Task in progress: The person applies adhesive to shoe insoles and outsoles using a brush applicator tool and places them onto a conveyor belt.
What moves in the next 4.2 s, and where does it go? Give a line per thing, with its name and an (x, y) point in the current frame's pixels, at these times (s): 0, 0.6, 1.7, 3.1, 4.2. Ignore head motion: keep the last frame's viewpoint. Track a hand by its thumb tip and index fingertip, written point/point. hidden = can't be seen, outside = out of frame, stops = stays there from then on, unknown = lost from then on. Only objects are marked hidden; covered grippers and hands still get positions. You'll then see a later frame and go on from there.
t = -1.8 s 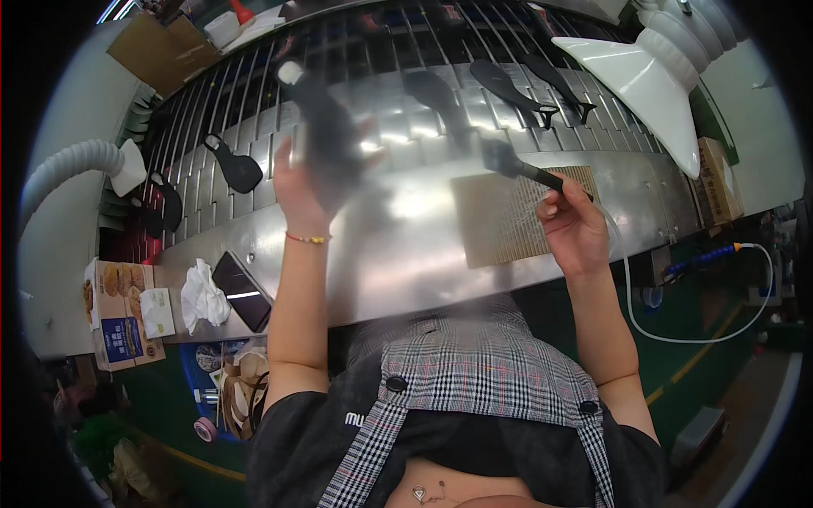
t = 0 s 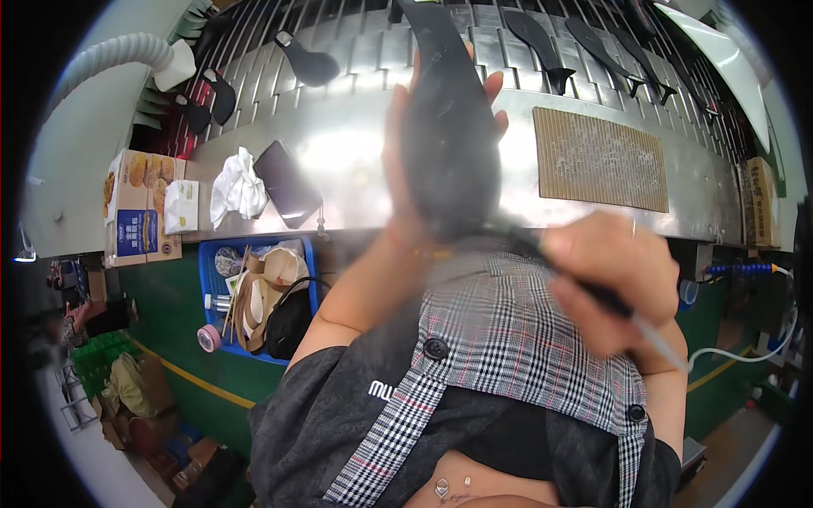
black glue brush with feed tube: (559, 264) (513, 318) (609, 205) (566, 183) (566, 206)
black high-heel shoe sole: (447, 114) (445, 136) (448, 181) (433, 118) (472, 150)
left hand: (401, 90)/(447, 57) (388, 92)/(467, 71) (336, 111)/(481, 112) (495, 206)/(489, 148) (469, 219)/(470, 173)
right hand: (549, 281)/(545, 247) (543, 317)/(528, 305) (660, 264)/(647, 223) (584, 219)/(593, 184) (605, 264)/(588, 226)

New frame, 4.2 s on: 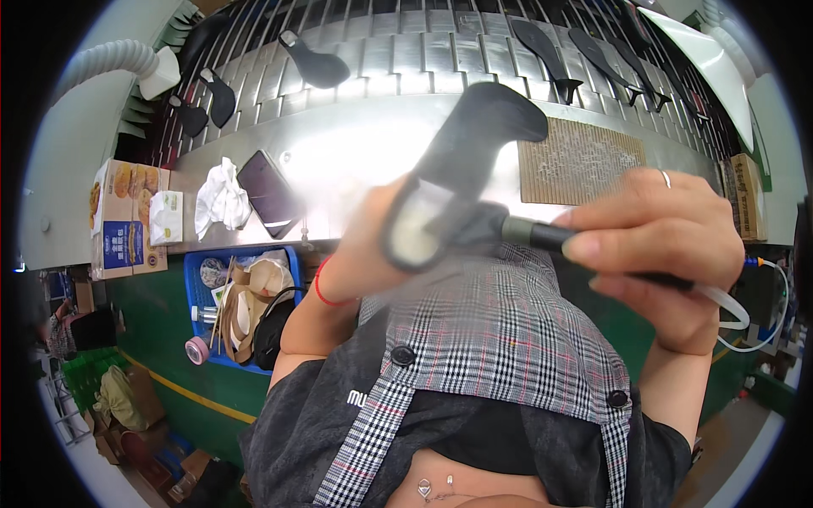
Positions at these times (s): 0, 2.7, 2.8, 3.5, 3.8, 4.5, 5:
black glue brush with feed tube: (559, 240) (535, 120) (519, 120) (440, 250) (457, 224) (469, 212) (487, 240)
black high-heel shoe sole: (457, 165) (432, 43) stops
black high-heel shoe sole: (315, 62) (384, 97) (389, 107) (371, 136) (353, 141) (364, 155) (393, 172)
left hand: (454, 240)/(456, 193) (345, 86)/(383, 56) (349, 95)/(393, 66) (370, 149)/(404, 121) (324, 131)/(364, 93) (314, 110)/(378, 85) (338, 112)/(441, 110)
right hand: (596, 300)/(581, 263) (582, 117)/(564, 116) (569, 115)/(550, 116) (456, 248)/(457, 216) (464, 259)/(455, 235) (493, 271)/(471, 255) (522, 272)/(513, 243)

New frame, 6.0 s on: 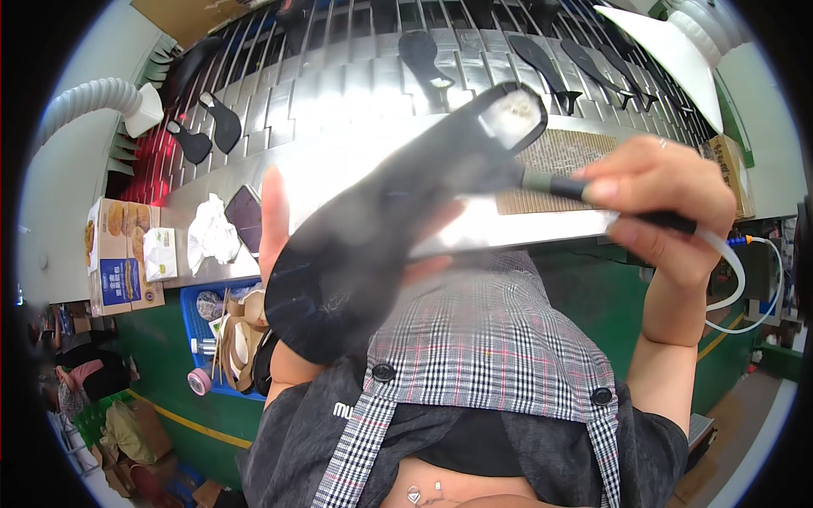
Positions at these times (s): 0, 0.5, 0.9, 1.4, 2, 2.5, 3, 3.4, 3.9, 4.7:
black glue brush with feed tube: (578, 190) (595, 183) (495, 213) (474, 268) (491, 258) (511, 229) (526, 138) (514, 133) (524, 130) (447, 169)
black high-heel shoe sole: (387, 222) (365, 215) (399, 161) (395, 179) (389, 202) (367, 196) (333, 95) (360, 67) stops
black high-heel shoe sole: (224, 123) (224, 123) (224, 123) (224, 123) (224, 123) (224, 123) (224, 123) (224, 123) (248, 68) (341, 180)
left hand: (268, 172)/(409, 155) (294, 179)/(374, 179) (426, 224)/(415, 158) (435, 236)/(411, 188) (393, 248)/(359, 191) (327, 249)/(317, 186) (330, 110)/(325, 85) (293, 110)/(278, 100) (246, 78)/(247, 85) (355, 190)/(387, 155)
right hand: (619, 248)/(610, 198) (638, 205)/(615, 172) (516, 241)/(516, 209) (507, 286)/(498, 252) (525, 303)/(518, 273) (536, 253)/(533, 216) (572, 138)/(548, 132) (552, 132)/(533, 129) (564, 131)/(544, 126) (450, 180)/(450, 156)

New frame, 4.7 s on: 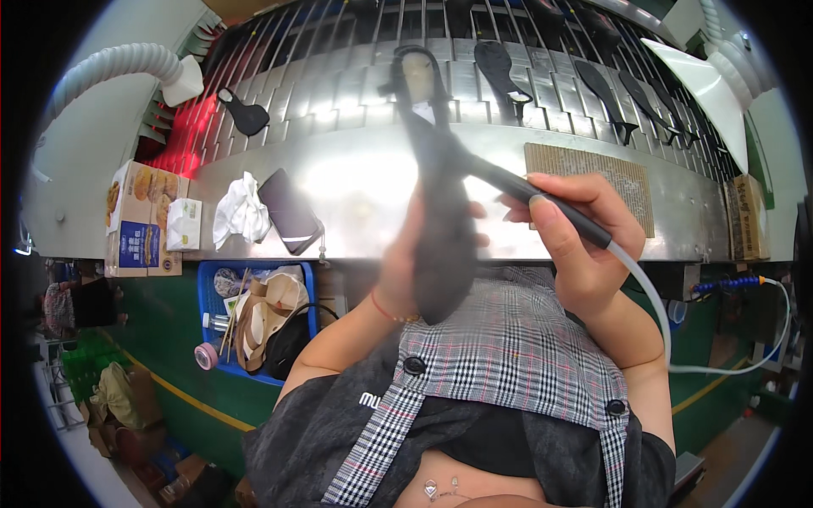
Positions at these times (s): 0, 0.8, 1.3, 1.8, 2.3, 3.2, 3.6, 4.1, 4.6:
black glue brush with feed tube: (527, 193) (473, 259) (472, 267) (490, 217) (521, 203) (578, 190) (598, 175) (611, 172) (553, 171)
black high-heel shoe sole: (440, 190) (372, 181) (374, 178) (389, 181) (410, 191) (435, 202) (435, 205) (431, 216) (405, 162)
left hand: (418, 196)/(450, 165) (349, 180)/(373, 124) (341, 153)/(357, 107) (358, 140)/(414, 123) (369, 143)/(452, 140) (340, 154)/(450, 159) (340, 162)/(445, 167) (335, 172)/(434, 181) (434, 225)/(436, 158)
right hand: (530, 205)/(530, 180) (477, 276)/(475, 246) (483, 294)/(473, 269) (508, 260)/(497, 238) (541, 263)/(532, 234) (614, 222)/(599, 190) (640, 213)/(619, 182) (646, 191)/(625, 163) (584, 179)/(570, 164)

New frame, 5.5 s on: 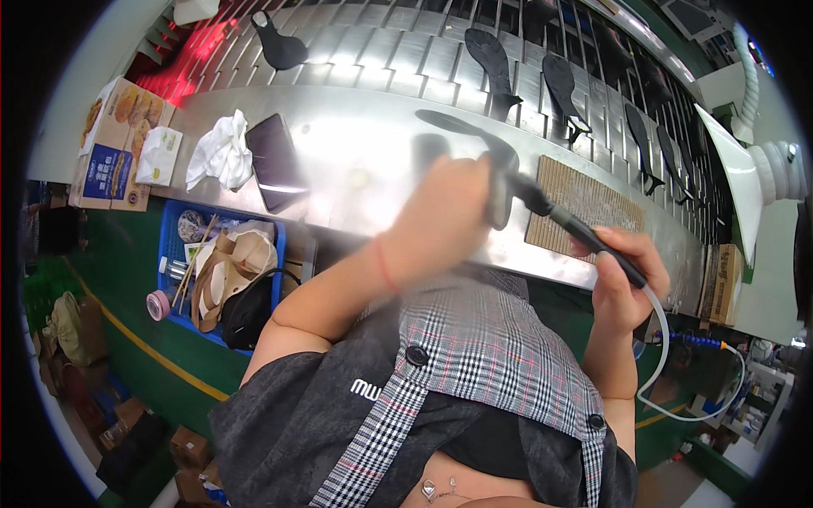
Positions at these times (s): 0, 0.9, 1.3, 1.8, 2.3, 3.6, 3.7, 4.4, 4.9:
black glue brush with feed tube: (572, 225) (603, 262) (616, 232) (608, 223) (670, 181) (554, 176) (568, 165) (560, 160) (619, 133)
black high-heel shoe sole: (489, 150) (497, 192) (496, 196) (484, 197) (518, 179) (525, 169) (530, 163) (521, 153) (413, 23)
left hand: (486, 204)/(503, 183) (486, 252)/(493, 167) (468, 260)/(488, 178) (441, 270)/(454, 184) (479, 242)/(503, 210) (472, 218)/(514, 175) (470, 220)/(513, 177) (468, 202)/(510, 159) (415, 50)/(409, 38)
right hand: (601, 257)/(601, 230) (625, 299)/(623, 274) (639, 286)/(638, 248) (640, 263)/(635, 230) (681, 245)/(673, 209) (532, 226)/(534, 213) (537, 222)/(536, 208) (540, 213)/(539, 194) (590, 169)/(595, 159)

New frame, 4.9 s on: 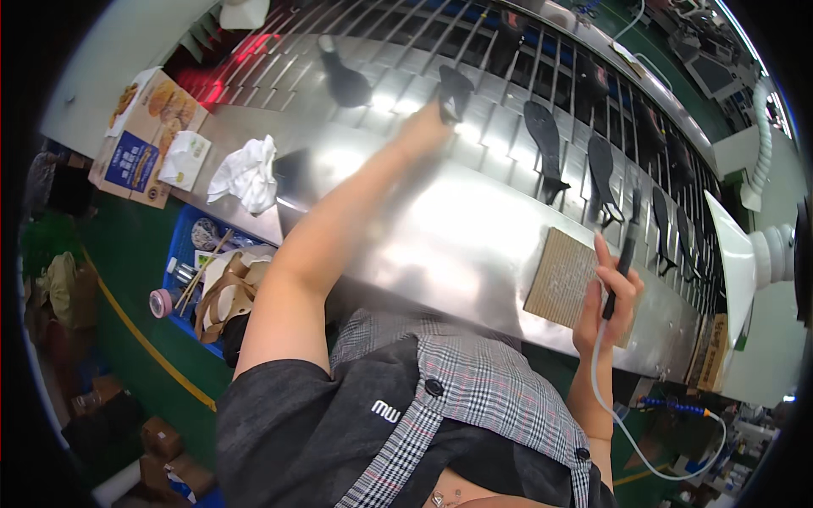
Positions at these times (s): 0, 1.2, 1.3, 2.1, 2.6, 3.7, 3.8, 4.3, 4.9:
black glue brush with feed tube: (628, 248) (588, 302) (590, 311) (492, 382) (477, 397) (553, 348) (559, 398) (619, 333) (646, 332)
black high-heel shoe sole: (452, 94) (508, 133) stops
black high-heel shoe sole: (343, 79) (509, 248) (510, 254) (497, 235) (461, 217) (479, 262) (477, 266) (499, 284) (482, 265)
left hand: (449, 124)/(446, 109) (473, 214)/(531, 209) (481, 223)/(530, 213) (480, 236)/(524, 171) (420, 154)/(475, 124) (468, 173)/(543, 224) (460, 171)/(543, 218) (432, 172)/(560, 237) (406, 175)/(523, 231)
right hand: (594, 279)/(600, 272) (590, 315)/(612, 292) (579, 322)/(612, 308) (504, 398)/(515, 387) (500, 418)/(496, 408) (584, 396)/(568, 381) (590, 438)/(572, 422) (627, 395)/(619, 372) (661, 385)/(658, 354)

